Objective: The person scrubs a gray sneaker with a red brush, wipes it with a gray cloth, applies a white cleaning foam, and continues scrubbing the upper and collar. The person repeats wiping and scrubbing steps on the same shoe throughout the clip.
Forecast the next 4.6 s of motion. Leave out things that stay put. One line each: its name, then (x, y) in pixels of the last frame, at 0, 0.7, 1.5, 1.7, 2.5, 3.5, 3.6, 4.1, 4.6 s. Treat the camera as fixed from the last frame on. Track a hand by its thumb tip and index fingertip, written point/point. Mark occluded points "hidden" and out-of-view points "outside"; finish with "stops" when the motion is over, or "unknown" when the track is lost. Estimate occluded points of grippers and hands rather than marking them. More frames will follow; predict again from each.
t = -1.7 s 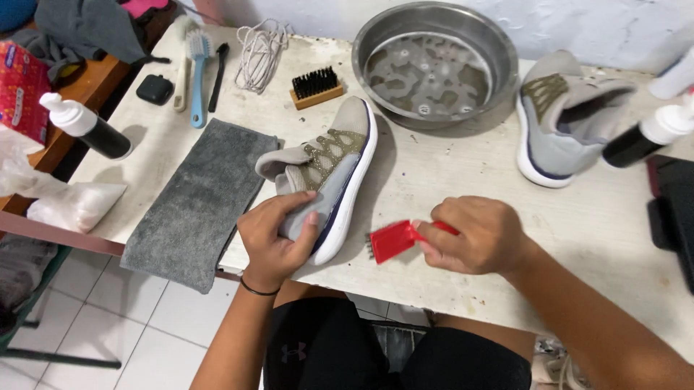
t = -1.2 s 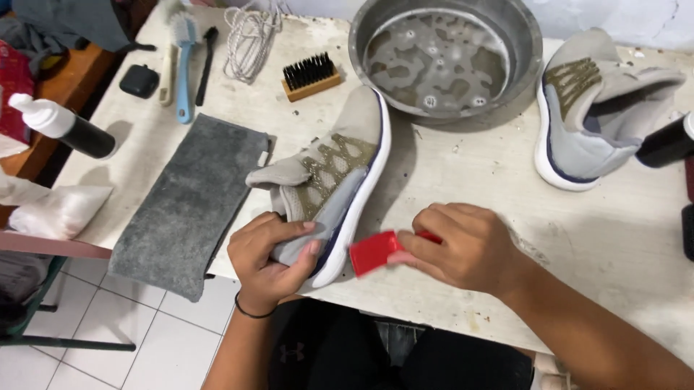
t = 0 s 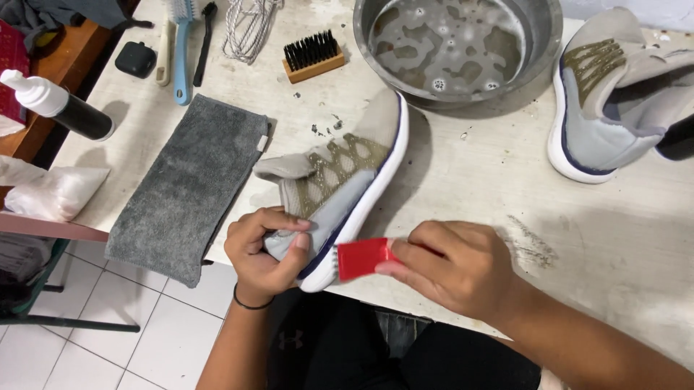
gray sneaker with olive lacing panel: (342, 190) (339, 191) (354, 189) (354, 192) (339, 204) (351, 214) (351, 213) (341, 216) (345, 220)
red scrub brush: (376, 257) (391, 253) (420, 208) (411, 232) (389, 250) (468, 193) (477, 171) (474, 164) (475, 159)
left hand: (303, 231)/(303, 229) (323, 245)/(318, 243) (335, 241)/(335, 241) (336, 245)/(334, 244) (302, 248)/(301, 246) (300, 254)/(299, 250) (301, 255)/(300, 252) (295, 254)/(288, 251) (294, 255)/(290, 252)
right hand: (376, 266)/(396, 249) (409, 245)/(403, 245) (430, 223)/(440, 205) (421, 240)/(425, 232) (391, 258)/(411, 243) (477, 203)/(483, 199) (482, 183)/(497, 174) (478, 170)/(481, 171) (476, 166)/(479, 170)

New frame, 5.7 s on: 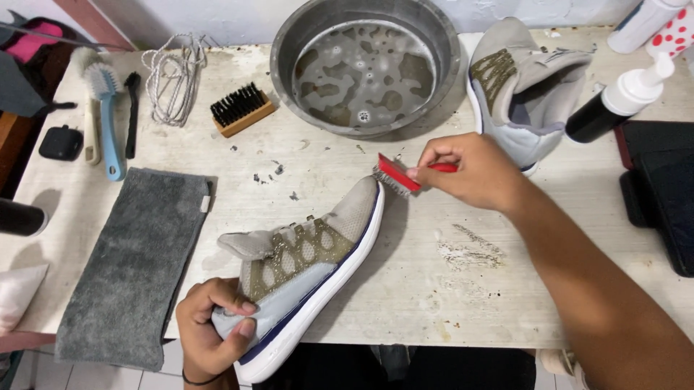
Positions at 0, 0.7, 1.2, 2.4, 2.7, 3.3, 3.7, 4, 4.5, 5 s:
red scrub brush: (412, 174) (403, 177) (411, 177) (411, 173) (411, 178) (414, 168) (419, 181) (418, 175) (429, 180) (430, 189)
left hand: (250, 318)/(246, 313) (249, 324)/(245, 318) (251, 320)/(246, 315) (249, 321)/(246, 316) (249, 319)/(245, 314) (250, 304)/(246, 301) (256, 304)/(251, 300) (265, 305)/(263, 293) (284, 319)/(279, 317) (290, 317)/(285, 316)
right hand: (409, 176)/(417, 182) (400, 178)/(412, 184) (410, 179)/(418, 185) (408, 174)/(418, 181) (408, 176)/(424, 189) (411, 177)/(417, 181) (418, 179)/(424, 184) (425, 180)/(427, 181) (434, 183)/(438, 184) (433, 194)/(444, 193)

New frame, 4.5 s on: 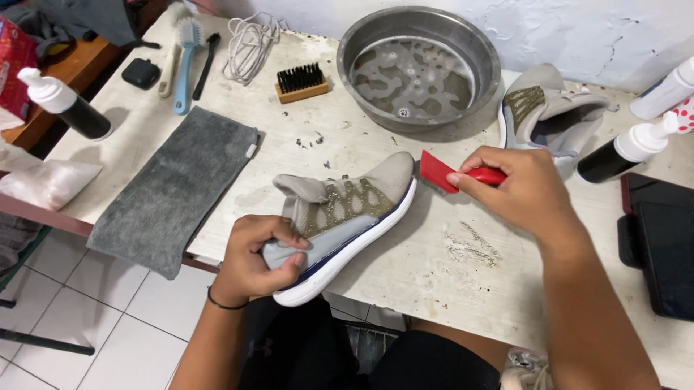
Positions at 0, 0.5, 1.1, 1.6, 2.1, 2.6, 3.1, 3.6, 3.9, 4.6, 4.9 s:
gray sneaker with olive lacing panel: (340, 222) (340, 222) (334, 224) (336, 227) (343, 228) (334, 221) (316, 207) (313, 209) (316, 208) (301, 212) (294, 214)
red scrub brush: (452, 175) (451, 184) (425, 226) (408, 246) (378, 297) (363, 317) (373, 314) (372, 316) (383, 298) (370, 304) (360, 306)
left hand: (304, 252)/(298, 251) (309, 251)/(305, 250) (312, 252)/(315, 246) (317, 257)/(338, 237) (326, 257)/(342, 243) (317, 251)/(334, 237) (350, 254)/(350, 231) (343, 256)/(347, 235) (348, 254)/(350, 233) (311, 254)/(324, 233) (291, 251)/(305, 237)
right hand: (456, 178)/(459, 180) (453, 187)/(463, 191) (423, 239)/(441, 237) (404, 255)/(419, 251) (374, 311)/(388, 304) (365, 323)/(378, 321) (370, 328)/(388, 318) (371, 334)/(392, 321) (383, 312)/(401, 309) (373, 311)/(384, 304) (360, 318)/(371, 308)

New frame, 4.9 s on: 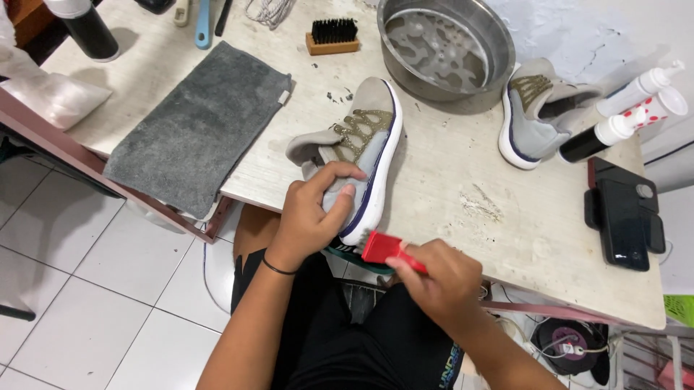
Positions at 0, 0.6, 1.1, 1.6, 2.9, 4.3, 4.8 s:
gray sneaker with olive lacing panel: (356, 157) (358, 162) (388, 174) (399, 179) (401, 179) stops
red scrub brush: (391, 251) (380, 242) (409, 248) (427, 223) (418, 238) (499, 172) (497, 172)
left hand: (350, 192)/(364, 179) (337, 182)/(353, 174) (370, 202)/(385, 199) (383, 211)/(396, 200) (374, 197)/(385, 191) (378, 199)/(384, 195) (374, 200)/(381, 195)
right hand: (392, 261)/(402, 253) (377, 253)/(393, 247) (411, 264)/(419, 249) (423, 235)/(433, 230) (415, 244)/(425, 233) (496, 176)/(502, 174) (495, 177)/(495, 178)

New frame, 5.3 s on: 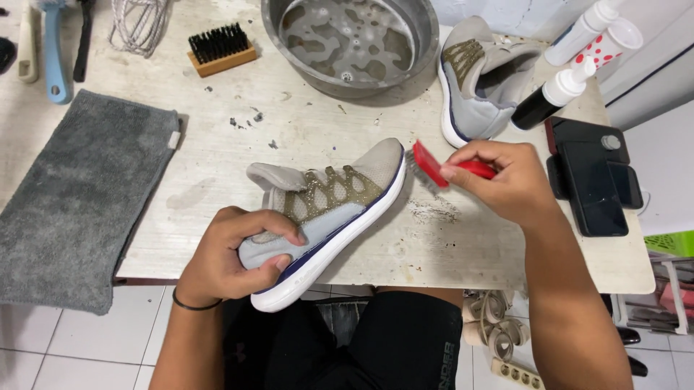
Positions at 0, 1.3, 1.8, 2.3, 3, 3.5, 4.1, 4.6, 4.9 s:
gray sneaker with olive lacing panel: (325, 219) (314, 229) (316, 227) (317, 222) (317, 222) (313, 224) (308, 218) stops
red scrub brush: (444, 168) (420, 228) (367, 298) (370, 275) (363, 302) (361, 281) (393, 219) (360, 269) (364, 256)
left hand: (292, 254)/(302, 243) (290, 267)/(306, 263) (295, 266)/(313, 259) (299, 264)/(316, 259) (292, 261)/(314, 254) (294, 263)/(313, 254) (282, 255)/(303, 249) (279, 248)/(300, 242) (278, 245)/(299, 237)
right hand: (443, 174)/(446, 168) (416, 237)/(429, 227) (366, 306)/(370, 292) (369, 292)/(381, 276) (361, 317)/(375, 307) (363, 300)/(379, 287) (392, 229)/(406, 223) (356, 277)/(369, 264) (365, 269)/(377, 265)

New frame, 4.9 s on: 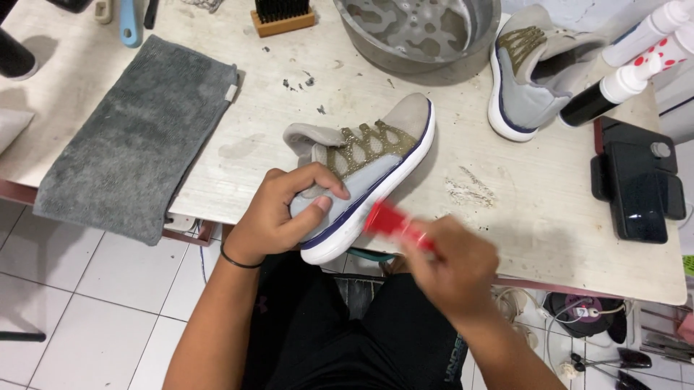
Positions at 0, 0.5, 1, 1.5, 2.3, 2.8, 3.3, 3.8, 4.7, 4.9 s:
gray sneaker with olive lacing panel: (363, 173) (369, 173) (391, 182) (364, 175) (367, 180) (370, 192) (371, 190) (368, 182) (349, 161) (321, 139)
red scrub brush: (399, 226) (418, 209) (400, 280) (405, 285) (419, 225) (397, 254) (454, 200) (481, 170) (479, 135) (474, 135)
left hand: (329, 196)/(348, 193) (332, 195)/(347, 196) (366, 221)/(379, 224) (373, 229)/(374, 223) (329, 206)/(351, 208) (327, 218)/(342, 224) (332, 215)/(340, 216) (324, 200)/(329, 204) (313, 179)/(327, 177) (300, 154)/(313, 143)
right hand: (399, 239)/(411, 237) (422, 222)/(433, 218) (397, 287)/(415, 280) (406, 294)/(418, 283) (418, 233)/(431, 224) (397, 263)/(413, 253) (452, 216)/(469, 208) (481, 172)/(482, 171) (482, 148)/(490, 125) (482, 126)/(503, 108)

